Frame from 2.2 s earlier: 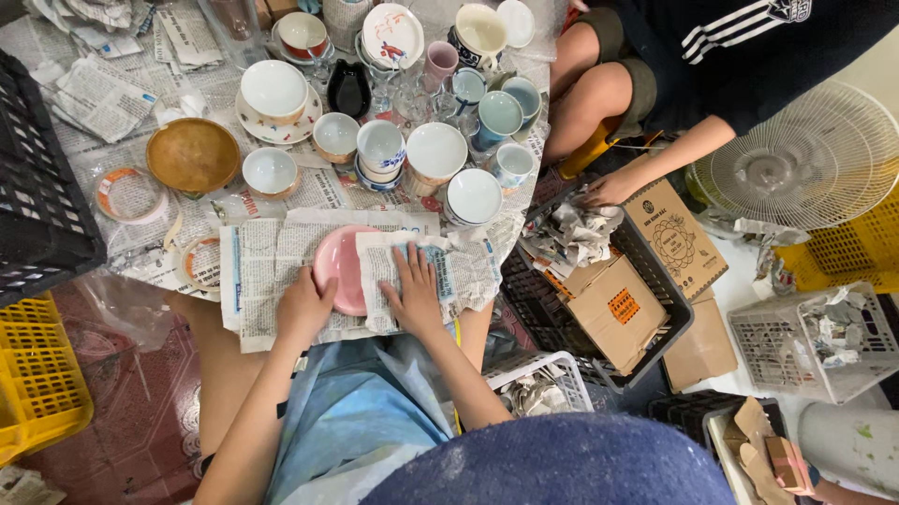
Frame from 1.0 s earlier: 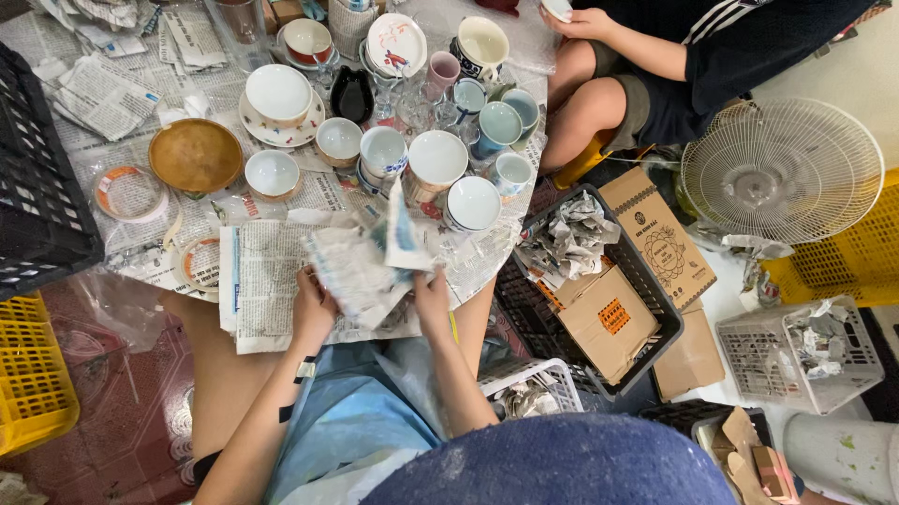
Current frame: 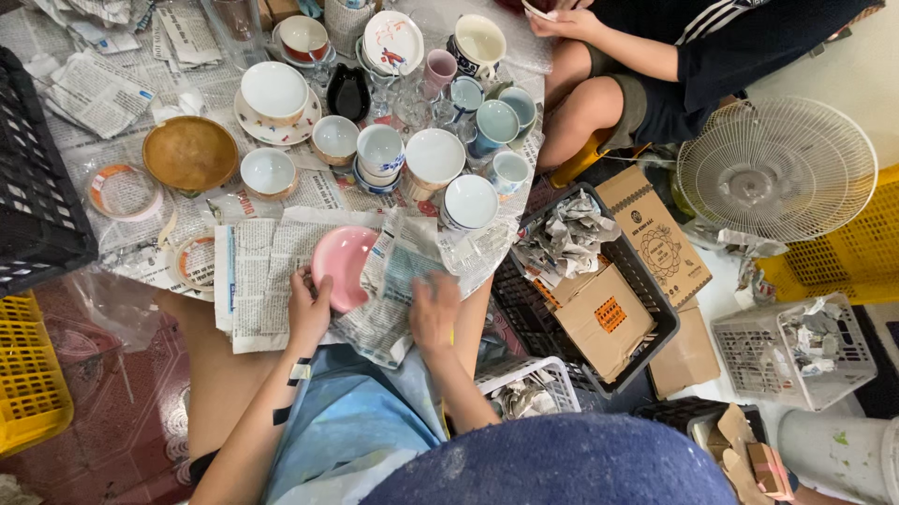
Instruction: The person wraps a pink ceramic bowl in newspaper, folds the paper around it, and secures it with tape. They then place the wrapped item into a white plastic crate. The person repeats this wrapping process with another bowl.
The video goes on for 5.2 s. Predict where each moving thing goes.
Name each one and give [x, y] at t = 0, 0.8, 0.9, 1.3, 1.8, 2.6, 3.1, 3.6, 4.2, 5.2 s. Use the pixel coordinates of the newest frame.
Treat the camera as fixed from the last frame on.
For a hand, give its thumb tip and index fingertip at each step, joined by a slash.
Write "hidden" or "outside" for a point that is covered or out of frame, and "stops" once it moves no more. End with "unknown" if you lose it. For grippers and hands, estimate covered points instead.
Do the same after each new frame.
pink ceramic bowl: [344, 267] [310, 259] [305, 258] [299, 258] [293, 255] [358, 266] [347, 280] [344, 278] [357, 277] [391, 277]
newspaper sheet with teal picture: [398, 288] [387, 274] [385, 274] [392, 278] [386, 271] [405, 274] [389, 286] [390, 275] [394, 286] [417, 275]
newspaper sheet with blue stripe: [264, 281] [264, 281] [264, 281] [264, 281] [264, 281] [264, 281] [248, 303] [241, 307] [293, 284] [344, 277]
left hand: [328, 277]/[313, 269] [285, 282]/[275, 277] [281, 283]/[271, 276] [274, 284]/[266, 279] [259, 283]/[238, 268] [324, 257]/[320, 252] [247, 297]/[192, 295] [265, 295]/[202, 264] [337, 294]/[326, 284] [399, 333]/[375, 270]
right hand: [419, 292]/[418, 277] [377, 305]/[378, 256] [370, 308]/[368, 262] [358, 286]/[394, 248] [373, 265]/[395, 232] [413, 260]/[420, 241] [384, 275]/[396, 253] [386, 274]/[395, 256] [406, 267]/[406, 253] [412, 281]/[417, 270]

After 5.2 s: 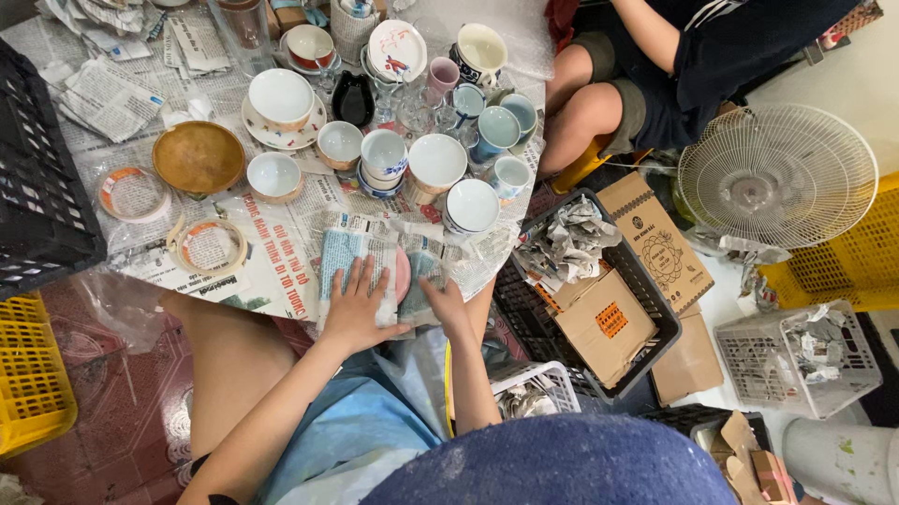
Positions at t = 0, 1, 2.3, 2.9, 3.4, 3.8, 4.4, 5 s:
newspaper sheet with teal picture: [426, 274] [393, 259] hidden hidden hidden hidden hidden hidden
newspaper sheet with blue stripe: [358, 267] [353, 261] [348, 259] [356, 274] [359, 281] [372, 280] [368, 278] [365, 266]
left hand: [408, 329]/[385, 268] [385, 303]/[382, 277] [360, 288]/[355, 266] [349, 247]/[362, 228] [363, 272]/[359, 249] [359, 267]/[359, 249] [360, 271]/[360, 246] [379, 316]/[391, 255]
right hand: [421, 280]/[425, 269] [396, 309]/[407, 259] [375, 267]/[369, 257] [377, 267]/[368, 259] [377, 270]/[373, 258] [416, 289]/[424, 272] [394, 289]/[389, 279] [387, 278]/[405, 252]

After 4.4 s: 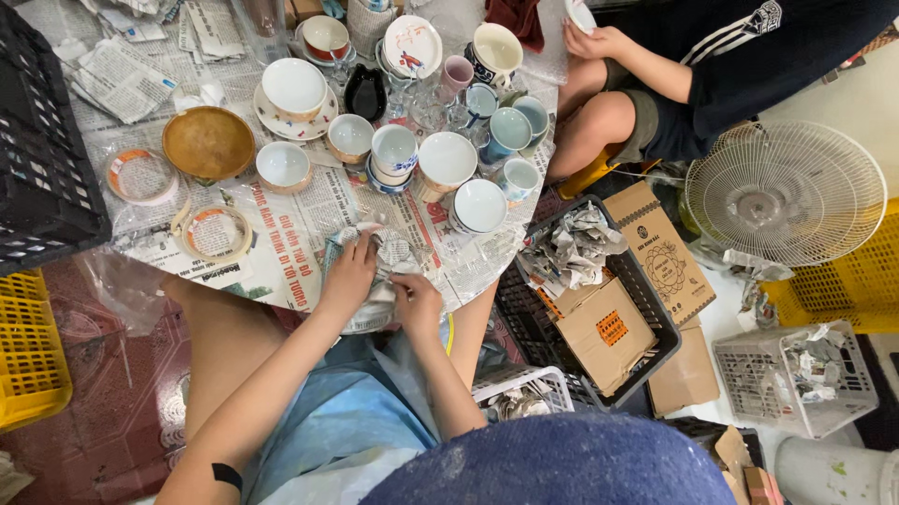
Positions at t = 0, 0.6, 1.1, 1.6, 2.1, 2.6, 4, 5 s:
newspaper sheet with blue stripe: [377, 275] [375, 263] [374, 259] [365, 268] [359, 277] [363, 270] [363, 285] [363, 285]
left hand: [364, 268]/[366, 243] [382, 313]/[397, 254] [388, 301]/[395, 260] [385, 299]/[371, 250] [331, 331]/[355, 289] [360, 291]/[356, 276] [427, 344]/[425, 282] [472, 414]/[469, 404]
right hand: [398, 288]/[394, 278] [391, 276]/[411, 251] [396, 259]/[405, 235] [368, 304]/[378, 252] [385, 292]/[371, 258] [366, 321]/[365, 266] [524, 361]/[538, 353] [531, 464]/[548, 458]

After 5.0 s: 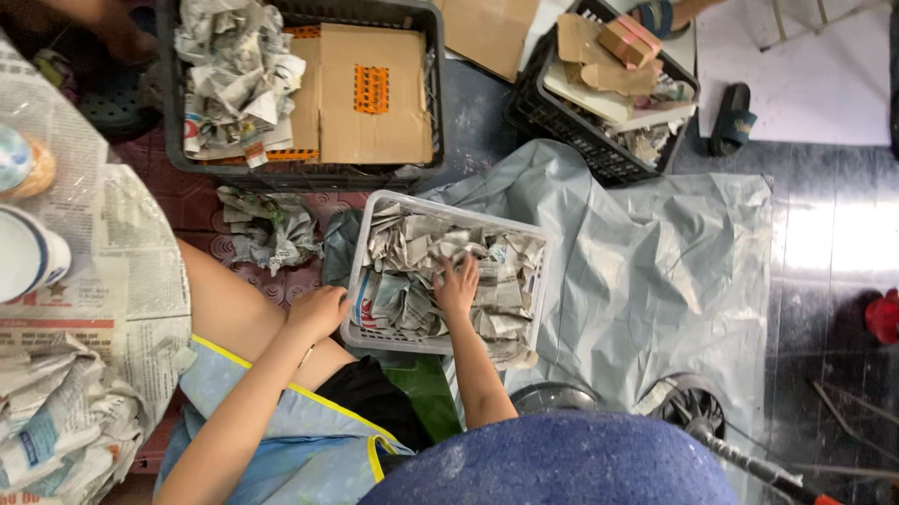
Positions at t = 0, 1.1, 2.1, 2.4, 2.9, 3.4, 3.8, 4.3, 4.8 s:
crumpled newspaper sheet: [452, 267] [106, 393] outside [171, 487] [131, 453] [82, 449] [41, 476] [92, 445] [68, 426]
left hand: [348, 300]/[341, 292] [104, 425]/[80, 386] outside outside [112, 498]/[86, 489] outside outside [99, 486]/[32, 490] [7, 455]/outside
right hand: [437, 273]/[445, 255] [127, 371]/[151, 368] [147, 437]/[148, 423] [203, 433]/[186, 409] [153, 392]/[135, 380] [81, 349]/[87, 337] [86, 348]/[81, 323] [49, 364]/[11, 310] [16, 324]/[38, 314]

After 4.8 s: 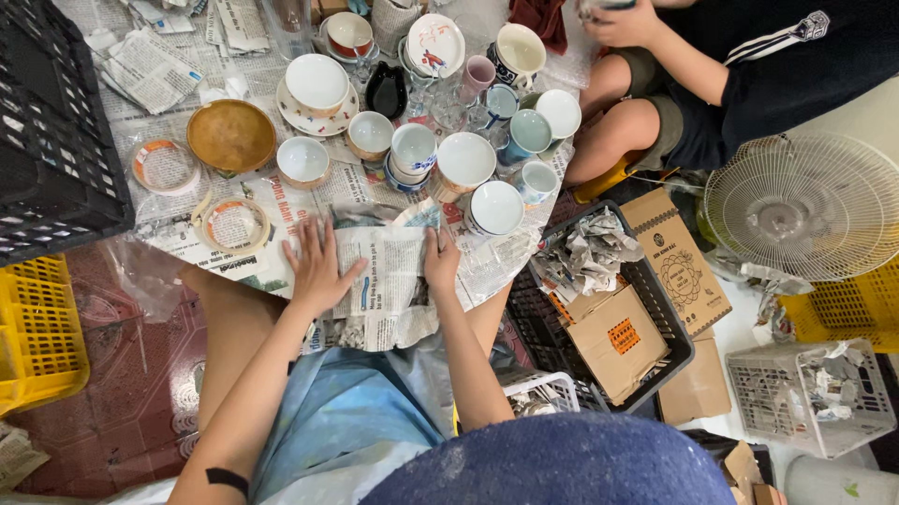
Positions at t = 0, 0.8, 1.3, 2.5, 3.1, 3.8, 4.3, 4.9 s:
crumpled newspaper sheet: [379, 281] [388, 272] [392, 273] [387, 264] [399, 266] [403, 262] [398, 265] [412, 230]
left hand: [364, 264]/[325, 220] [380, 228]/[362, 192] [386, 241]/[391, 231] [367, 203]/[358, 198] [407, 264]/[372, 212] [376, 235]/[353, 217] [379, 242]/[360, 233] [399, 232]/[372, 189]
right hand: [429, 231]/[431, 235] [425, 234]/[427, 230] [414, 224]/[429, 201] [412, 226]/[409, 220] [450, 217]/[452, 227] [444, 250]/[446, 244] [418, 255]/[437, 247] [437, 231]/[435, 228]

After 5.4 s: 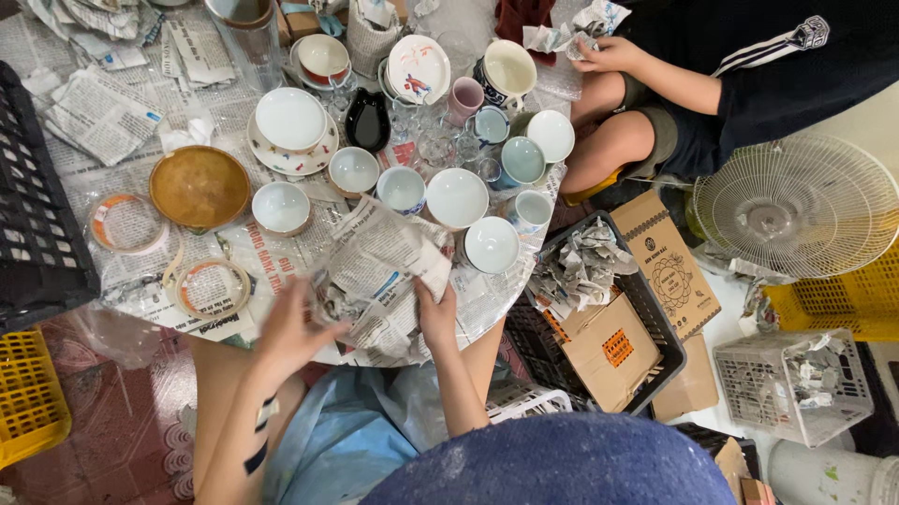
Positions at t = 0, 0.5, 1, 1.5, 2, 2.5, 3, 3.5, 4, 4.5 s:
crumpled newspaper sheet: [382, 278] [348, 319] [369, 307] [384, 307] [380, 305] [374, 309] [350, 317] [359, 319] [365, 310] [358, 316]
left hand: [350, 322]/[316, 272] [342, 284]/[350, 259] [361, 298]/[364, 269] [391, 342]/[362, 276] [382, 324]/[364, 278] [381, 321]/[371, 284] [312, 323]/[303, 294] [348, 354]/[340, 307] [371, 337]/[377, 325] [345, 387]/[359, 340]
right hand: [418, 280]/[423, 270] [381, 331]/[381, 333] [385, 335]/[370, 331] [430, 311]/[452, 296] [407, 321]/[416, 314] [385, 283]/[393, 281] [365, 283]/[357, 268] stops

